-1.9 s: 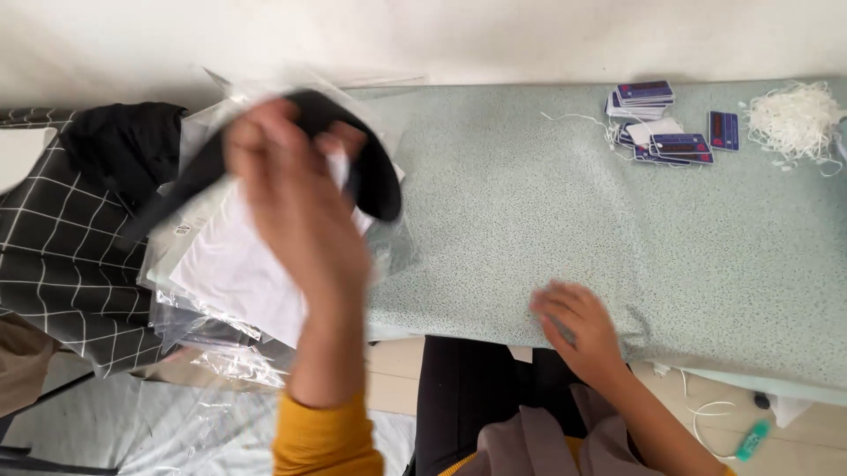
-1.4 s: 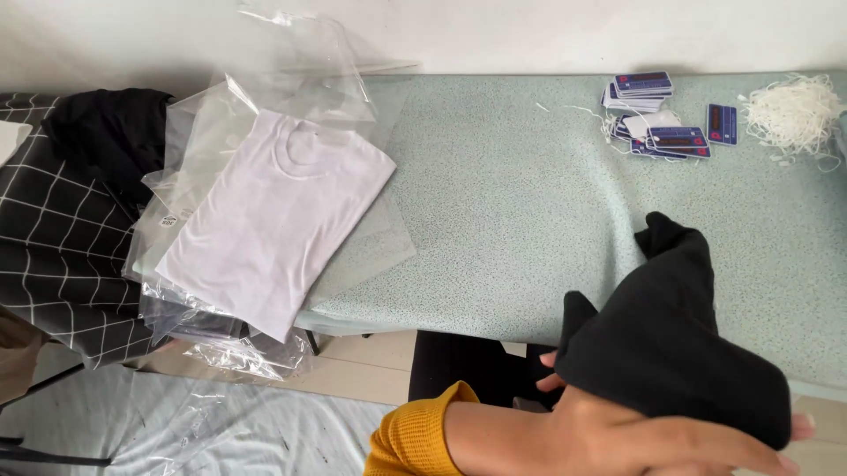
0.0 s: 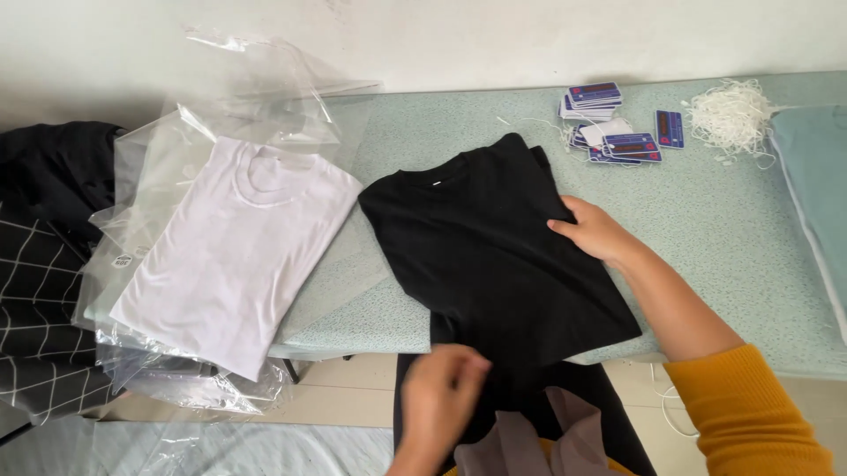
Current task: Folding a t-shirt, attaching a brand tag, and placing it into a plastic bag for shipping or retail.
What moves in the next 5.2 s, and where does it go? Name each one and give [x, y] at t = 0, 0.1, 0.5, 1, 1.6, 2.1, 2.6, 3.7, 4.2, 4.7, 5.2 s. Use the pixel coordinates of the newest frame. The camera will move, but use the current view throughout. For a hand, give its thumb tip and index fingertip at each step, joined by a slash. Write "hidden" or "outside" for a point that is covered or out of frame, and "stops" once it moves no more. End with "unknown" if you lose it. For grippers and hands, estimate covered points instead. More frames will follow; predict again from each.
black folded t-shirt: [496, 258] [496, 250] [511, 242] [512, 266] [504, 261] [511, 257] [514, 258] [515, 272] [515, 273] [524, 303] [524, 285]
left hand: [480, 361]/[480, 362] [438, 358]/[424, 357] [471, 365]/[462, 386] [410, 256]/[388, 250] [394, 189]/[390, 197] [412, 194]/[411, 187] [415, 189]/[414, 188] [426, 368]/[418, 358] [439, 377]/[436, 376] [457, 418]/[447, 419] [412, 211]/[404, 236]
right hand: [549, 220]/[541, 203] [559, 197]/[557, 179] [597, 231]/[605, 199] [557, 186]/[566, 164] [530, 179]/[542, 168] [540, 164]/[547, 164] [560, 163]/[558, 162] [597, 276]/[616, 234] [620, 355]/[634, 373] [663, 380]/[666, 378] [577, 190]/[598, 187]

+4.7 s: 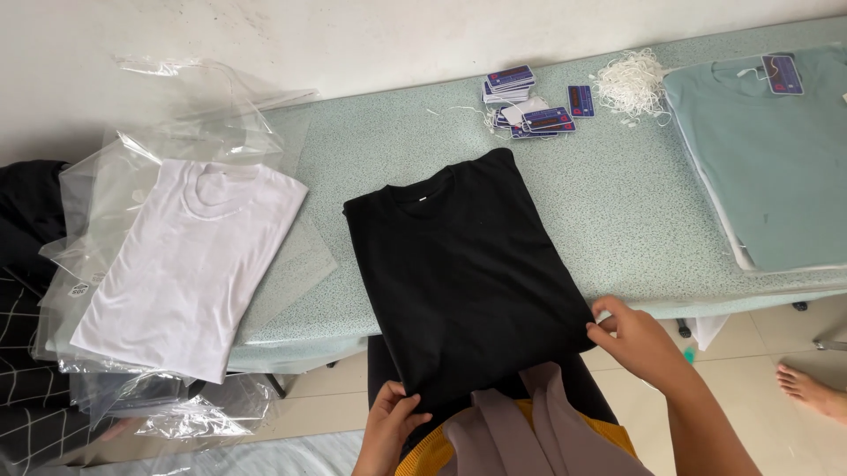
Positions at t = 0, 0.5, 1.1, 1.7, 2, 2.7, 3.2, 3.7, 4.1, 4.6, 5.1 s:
black folded t-shirt: [463, 278] [459, 260] [461, 253] [465, 252] [461, 253] [459, 257] [462, 260] [456, 245] [451, 252] [468, 252] [432, 229]
left hand: [415, 394]/[406, 397] [342, 204]/[346, 232] [365, 206]/[350, 195] [411, 233]/[425, 216] [412, 236]/[423, 224] [370, 279]/[362, 290] [381, 212]/[377, 204] [360, 193]/[377, 194] [367, 215]/[354, 210] [353, 203]/[352, 208] [424, 206]/[384, 186]
right hand: [590, 327]/[594, 325] [496, 167]/[519, 162] [507, 158]/[504, 146] [500, 172]/[500, 150] [478, 172]/[464, 148] [439, 223]/[435, 233] [439, 226]/[428, 236] [425, 214]/[407, 204] [416, 164]/[410, 150] [485, 158]/[484, 148] [444, 207]/[445, 169]

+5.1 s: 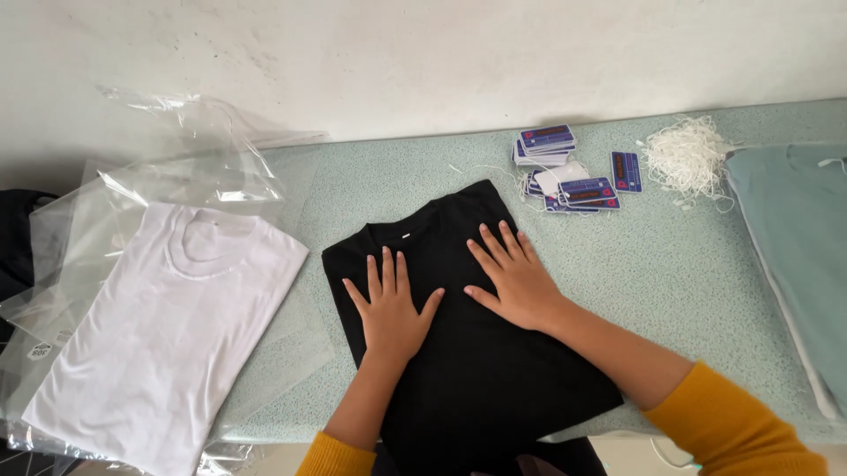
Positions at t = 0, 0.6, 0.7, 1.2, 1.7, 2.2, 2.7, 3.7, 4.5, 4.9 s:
blue brand tag with string: hidden hidden hidden [538, 181] [533, 186] [530, 188] [557, 214] [449, 291] [469, 258] [479, 241]
blue brand tag with white back: hidden hidden hidden hidden [595, 176] [614, 150] stops
left hand: [444, 290]/[400, 257] [504, 250]/[489, 208] [504, 238]/[499, 214] [500, 236]/[500, 213] [500, 238]/[499, 215] [501, 244]/[498, 216] [485, 223]/[508, 240] [392, 193]/[415, 189] [367, 197]/[387, 212] [490, 256]/[455, 238]
right hand: [467, 290]/[471, 243] [469, 308]/[471, 257] [488, 278]/[487, 275] [544, 145]/[543, 147] [638, 132]/[630, 137] [573, 188]/[559, 177] [545, 202]/[526, 189] [454, 273]/[448, 257] [485, 229]/[481, 239] [498, 238]/[489, 245]

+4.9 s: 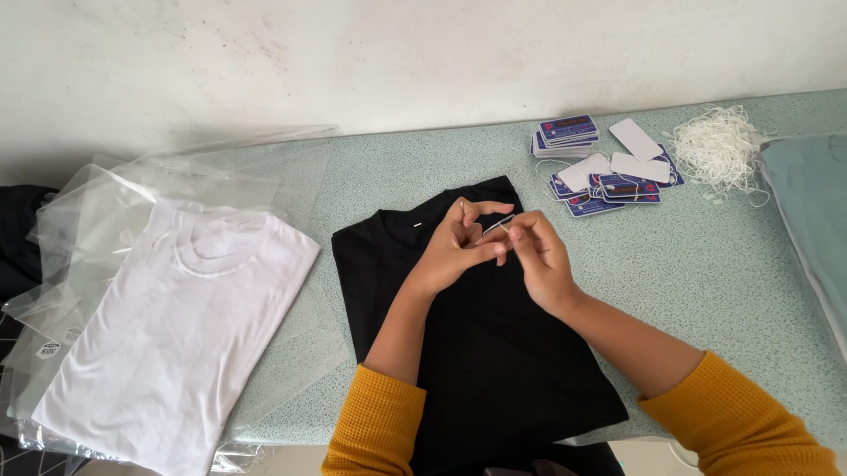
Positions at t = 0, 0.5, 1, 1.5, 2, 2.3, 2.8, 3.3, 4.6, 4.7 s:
blue brand tag with string: [495, 231] [493, 235] [485, 261] [472, 271] [453, 270] [452, 270] [444, 277] [445, 275] [455, 256] [454, 255]
left hand: [507, 248]/[469, 229] [485, 248]/[476, 230] [478, 251]/[469, 229] [420, 206]/[429, 214] [403, 205]/[408, 186] [408, 203]/[409, 202] [402, 223]/[398, 223] [413, 219]/[412, 215] [413, 218]/[405, 207] [407, 217]/[400, 207]
right hand: [514, 229]/[505, 236] [537, 200]/[530, 208] [532, 200]/[521, 207] [487, 239]/[484, 246] [468, 257]/[463, 269] [467, 259]/[464, 270] [460, 249]/[456, 248] [420, 231]/[415, 211] [421, 220]/[420, 216] [424, 217]/[425, 215]

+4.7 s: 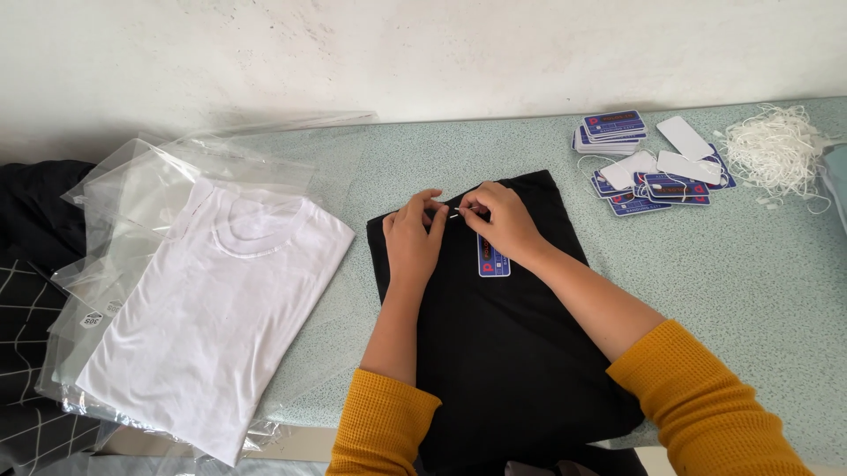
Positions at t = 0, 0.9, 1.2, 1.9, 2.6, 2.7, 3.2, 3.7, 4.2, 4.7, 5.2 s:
left hand: [445, 210]/[439, 199] [448, 224]/[442, 221] stops

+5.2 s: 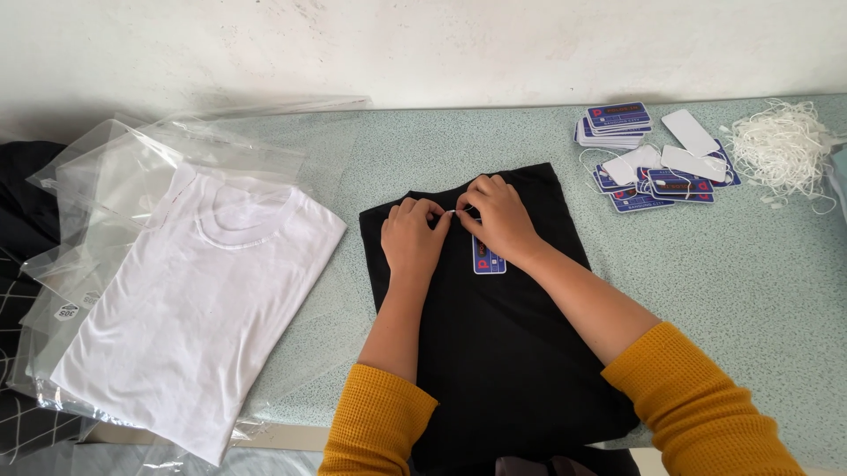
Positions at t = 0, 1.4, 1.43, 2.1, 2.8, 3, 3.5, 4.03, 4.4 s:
blue brand tag with string: [488, 250] [483, 250] [483, 251] [484, 250] [480, 246] [481, 241] [472, 230] stops
left hand: [446, 217]/[438, 218] [436, 218]/[432, 213] [437, 218]/[432, 214] [439, 218]/[435, 215] [415, 206]/[409, 208] [425, 201]/[423, 203] [416, 194]/[416, 188] [420, 187]/[422, 180] [425, 187]/[427, 186]
right hand: [459, 211]/[464, 209] [454, 212]/[459, 209] [455, 212]/[459, 210] [455, 211]/[460, 211] [455, 206]/[457, 204] [493, 172]/[486, 168] [501, 219]/[499, 218] [515, 212]/[496, 201] [492, 201]/[482, 193]

